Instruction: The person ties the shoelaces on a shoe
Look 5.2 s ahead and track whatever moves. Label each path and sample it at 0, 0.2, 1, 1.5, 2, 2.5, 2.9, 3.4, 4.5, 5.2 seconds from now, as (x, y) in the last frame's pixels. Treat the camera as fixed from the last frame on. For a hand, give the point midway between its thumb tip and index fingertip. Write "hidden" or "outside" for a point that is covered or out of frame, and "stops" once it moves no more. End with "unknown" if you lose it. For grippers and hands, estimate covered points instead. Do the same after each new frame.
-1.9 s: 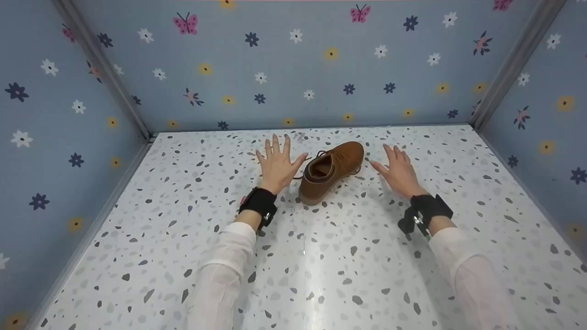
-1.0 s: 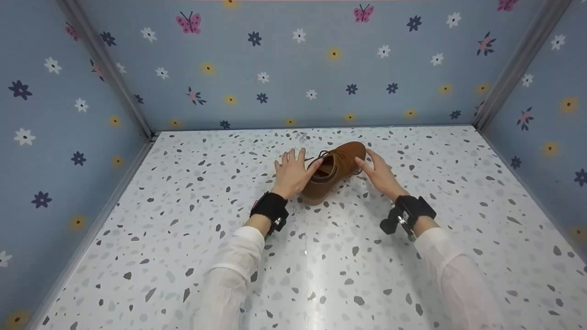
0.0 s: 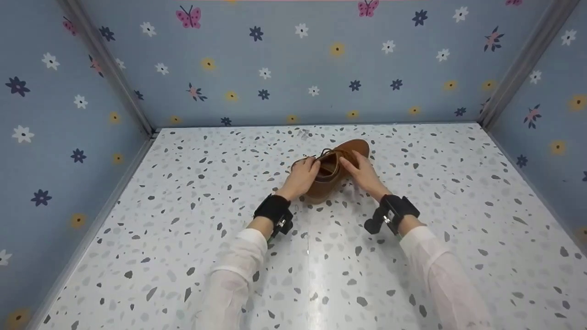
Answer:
brown leather shoe: (334, 171) (333, 170) (334, 170) (333, 171) (333, 172) (334, 177) (335, 181) (336, 186) (337, 199) (338, 204)
left hand: (311, 156) (311, 156) (312, 158) (312, 161) (313, 166) (315, 175) (316, 180) (318, 183) (318, 195) (320, 201)
right hand: (341, 150) (338, 150) (337, 152) (336, 152) (335, 154) (335, 159) (335, 163) (336, 166) (339, 179) (340, 184)

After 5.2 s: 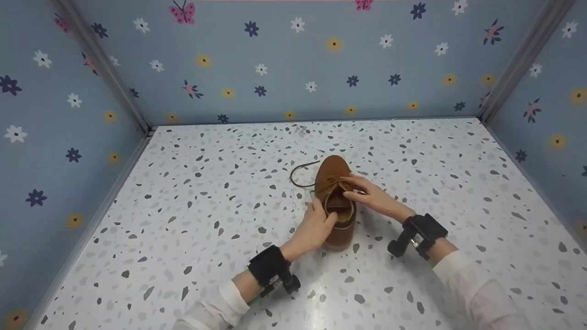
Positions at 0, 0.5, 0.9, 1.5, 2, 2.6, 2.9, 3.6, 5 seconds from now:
left hand: (317, 198) (323, 203) (318, 194) (316, 180) (317, 171) (321, 175) (315, 176) (295, 178) (303, 180)
right hand: (337, 182) (337, 183) (338, 182) (338, 172) (335, 175) (335, 177) (341, 173) (386, 165) (388, 165)

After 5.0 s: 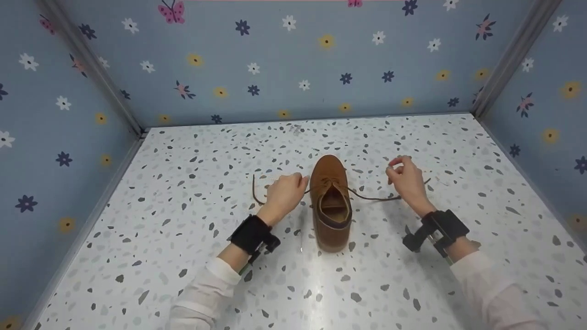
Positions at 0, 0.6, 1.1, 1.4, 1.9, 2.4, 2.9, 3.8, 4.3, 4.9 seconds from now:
brown shoelace: (330, 186) (331, 186) (332, 185) (333, 183) (335, 182) (335, 182) (340, 178) (345, 173) (345, 169) (344, 164)
left hand: (297, 179) (309, 191) (310, 171) (315, 167) (321, 162) (323, 160) (324, 168) (327, 167) (332, 171) (338, 170)
right hand: (383, 162) (361, 170) (356, 179) (352, 184) (349, 189) (348, 188) (350, 171) (350, 155) (344, 152) (335, 146)

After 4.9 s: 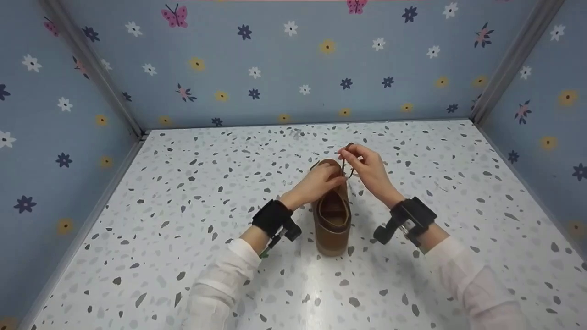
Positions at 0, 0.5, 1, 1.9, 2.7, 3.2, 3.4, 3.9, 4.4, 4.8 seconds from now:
left hand: (338, 174) (336, 173) (334, 175) (333, 175) (331, 174) (331, 174) (331, 174) (328, 175) stops
right hand: (335, 150) (326, 146) (320, 142) (329, 160) (337, 154) (347, 151) (349, 152) (352, 155) stops

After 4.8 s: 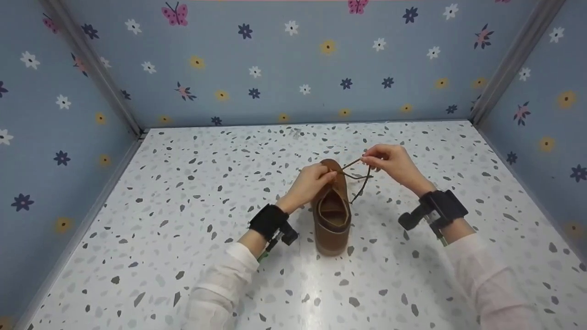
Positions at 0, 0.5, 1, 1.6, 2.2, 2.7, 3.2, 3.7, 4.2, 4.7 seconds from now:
brown shoelace: (353, 172) (353, 172) (354, 171) (352, 169) (347, 167) (345, 165) (339, 163) (338, 162) (339, 165) (342, 172)
right hand: (356, 155) (356, 154) (358, 153) (352, 148) (347, 139) (340, 133) (331, 129) (332, 129) (336, 141) (342, 161)

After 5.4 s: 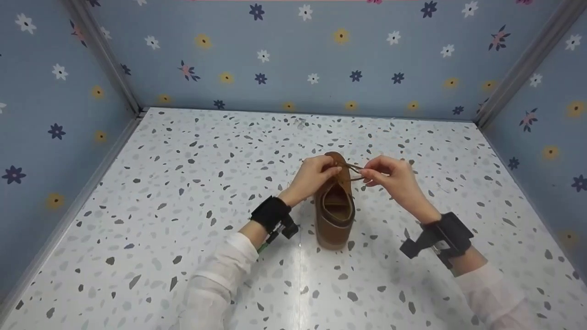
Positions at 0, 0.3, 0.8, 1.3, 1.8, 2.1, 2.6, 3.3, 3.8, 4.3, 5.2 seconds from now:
brown shoelace: (350, 171) (350, 173) (346, 175) (342, 174) (343, 174) (346, 172) (345, 171) (341, 175) stops
right hand: (356, 168) (353, 172) (344, 175) (337, 175) (336, 176) (348, 170) (344, 163) (333, 171) (338, 174) (339, 175) (349, 169)

